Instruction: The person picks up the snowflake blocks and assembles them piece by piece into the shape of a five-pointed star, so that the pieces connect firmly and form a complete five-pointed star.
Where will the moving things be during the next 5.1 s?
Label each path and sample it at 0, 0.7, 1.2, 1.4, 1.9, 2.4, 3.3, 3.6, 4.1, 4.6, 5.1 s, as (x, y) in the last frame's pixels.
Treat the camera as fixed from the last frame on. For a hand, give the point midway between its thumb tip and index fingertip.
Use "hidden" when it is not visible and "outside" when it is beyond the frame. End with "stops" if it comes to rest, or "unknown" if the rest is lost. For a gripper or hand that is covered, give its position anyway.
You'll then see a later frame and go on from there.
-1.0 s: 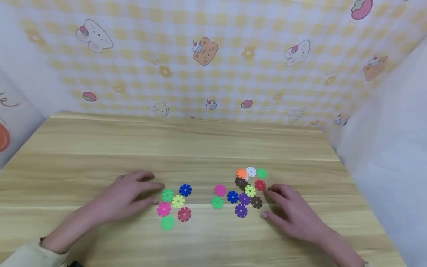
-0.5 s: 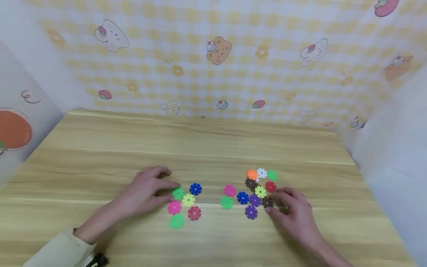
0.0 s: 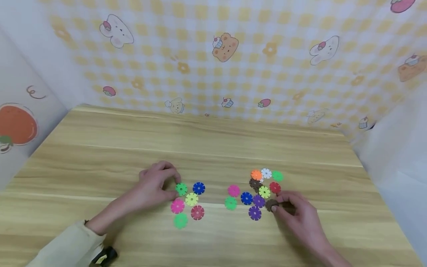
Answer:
green snowflake block: (181, 189) (182, 186) (195, 196) (204, 201) (212, 210) (213, 210) (216, 208) (217, 207) (214, 207) (205, 201) (206, 204)
brown snowflake block: (272, 205) (266, 205) (230, 205) (221, 206) (224, 209) (227, 210) (226, 208) (226, 209) (223, 210) (213, 204) (215, 207)
left hand: (176, 193) (175, 188) (188, 200) (195, 205) (204, 214) (206, 215) (208, 213) (209, 211) (207, 209) (198, 206) (200, 210)
right hand: (274, 207) (270, 208) (233, 207) (224, 207) (227, 210) (229, 211) (228, 211) (226, 212) (230, 216) (278, 198) (272, 191)

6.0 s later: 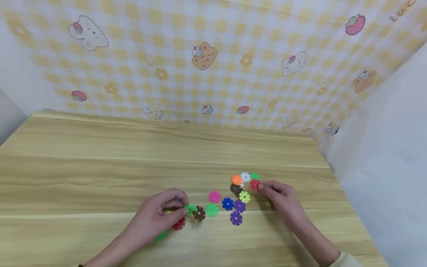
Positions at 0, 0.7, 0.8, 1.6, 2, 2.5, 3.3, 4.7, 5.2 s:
green snowflake block: (191, 208) (207, 207) (206, 209) (206, 209) (204, 207) (190, 198) (175, 161) stops
brown snowflake block: (199, 214) (216, 215) (216, 217) (214, 218) (210, 216) (197, 206) (182, 163) (181, 157) (181, 157)
red snowflake block: (256, 185) (223, 208) (219, 211) (215, 209) (212, 208) (201, 198) (181, 157) (178, 153) (178, 153)
blue snowflake block: (181, 194) (181, 194) (181, 194) (181, 194) (181, 194) (181, 194) (181, 194) (186, 196) (202, 204)
purple snowflake block: (236, 218) (236, 218) (236, 218) (236, 218) (236, 218) (236, 218) (236, 218) (224, 211) (213, 209)
left hand: (186, 211) (202, 211) (203, 211) (204, 212) (202, 209) (187, 200) (169, 163) (184, 197) (199, 206)
right hand: (257, 188) (222, 211) (220, 211) (213, 211) (211, 208) (226, 206) (233, 224) (227, 215) (215, 212)

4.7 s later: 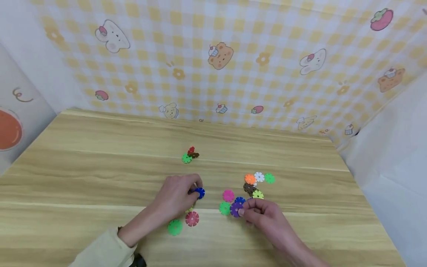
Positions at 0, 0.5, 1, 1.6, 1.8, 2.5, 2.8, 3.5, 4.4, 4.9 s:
blue snowflake block: (199, 193) (215, 202) (218, 203) (221, 208) (217, 211) (206, 197) (206, 194) (214, 201) (217, 207) (213, 202)
purple snowflake block: (236, 210) (226, 207) (226, 208) (226, 213) (223, 216) (214, 201) (215, 198) (221, 207) (222, 218) (219, 211)
yellow snowflake block: (258, 195) (258, 195) (258, 195) (258, 195) (258, 195) (258, 195) (259, 195) (229, 205) (224, 211) (222, 204)
left hand: (198, 194) (212, 204) (215, 206) (219, 211) (216, 213) (204, 201) (205, 197) (212, 204) (218, 207) (211, 201)
right hand: (239, 214) (228, 210) (228, 210) (227, 215) (236, 219) (254, 198) (255, 200) (228, 208) (224, 213) (227, 210)

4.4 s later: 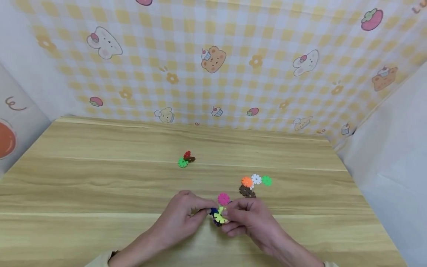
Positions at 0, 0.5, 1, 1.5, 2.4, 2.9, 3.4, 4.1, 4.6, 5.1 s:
blue snowflake block: (213, 212) (209, 206) (193, 179) (192, 174) (188, 173) stops
purple snowflake block: (218, 222) (215, 216) (200, 184) (200, 174) (196, 174) stops
yellow snowflake block: (220, 215) (218, 209) (201, 177) (198, 167) stops
pink snowflake block: hidden hidden (168, 219) (168, 219) (168, 219) (168, 219) (170, 212) (199, 201) (207, 204) (209, 203)
green snowflake block: (267, 181) (267, 181) (267, 181) (267, 181) (269, 182) (269, 183) (263, 184) (227, 200) (217, 208) (215, 209)
left hand: (214, 211) (207, 205) (189, 180) (186, 173) (168, 196) (167, 220) (168, 215) (196, 204) (205, 206) (205, 206)
right hand: (220, 217) (223, 214) (250, 220) (268, 187) (269, 186) (270, 186) (263, 187) (228, 204) (220, 210) (217, 214)

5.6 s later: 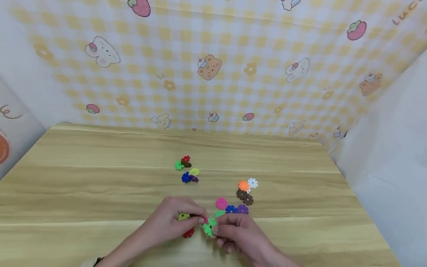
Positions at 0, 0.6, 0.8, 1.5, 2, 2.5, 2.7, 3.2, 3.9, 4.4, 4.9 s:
pink snowflake block: (206, 220) (186, 203) (186, 202) (187, 197) (190, 197) (194, 198) (198, 204) (204, 208) (203, 206) (178, 200) (172, 183)
green snowflake block: (210, 227) (195, 206) (196, 203) (197, 199) (200, 198) (204, 197) (207, 207) (210, 217) (207, 214) (186, 205) (181, 184)
white snowflake block: (253, 183) (253, 183) (253, 183) (256, 185) (271, 187) (230, 199) (215, 206) (213, 208) (209, 206) (187, 198) (180, 178)
left hand: (204, 221) (185, 205) (185, 203) (186, 198) (189, 198) (191, 201) (195, 207) (201, 211) (199, 210) (178, 201) (168, 183)
right hand: (209, 230) (256, 210) (259, 200) (255, 187) (270, 188) (232, 203) (215, 208) (214, 210) (210, 205) (237, 221) (252, 205)

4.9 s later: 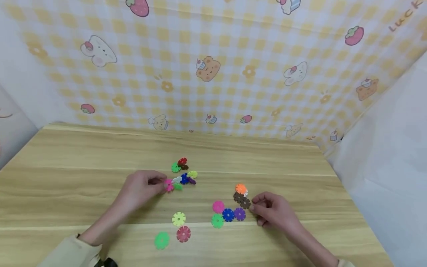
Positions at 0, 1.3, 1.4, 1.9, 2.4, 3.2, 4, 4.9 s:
green snowflake block: (161, 240) (159, 227) (159, 230) (163, 226) (189, 220) (195, 220) (194, 217) (180, 203)
brown snowflake block: (245, 203) (250, 198) (249, 198) (239, 202) (206, 221) (206, 218) (202, 220) (189, 207)
left hand: (164, 185) (158, 238) (157, 238) (159, 228) (185, 221) (191, 223) (190, 219) (179, 205)
right hand: (249, 208) (250, 197) (248, 197) (237, 205) (207, 222) (203, 215) (201, 219) (235, 218)

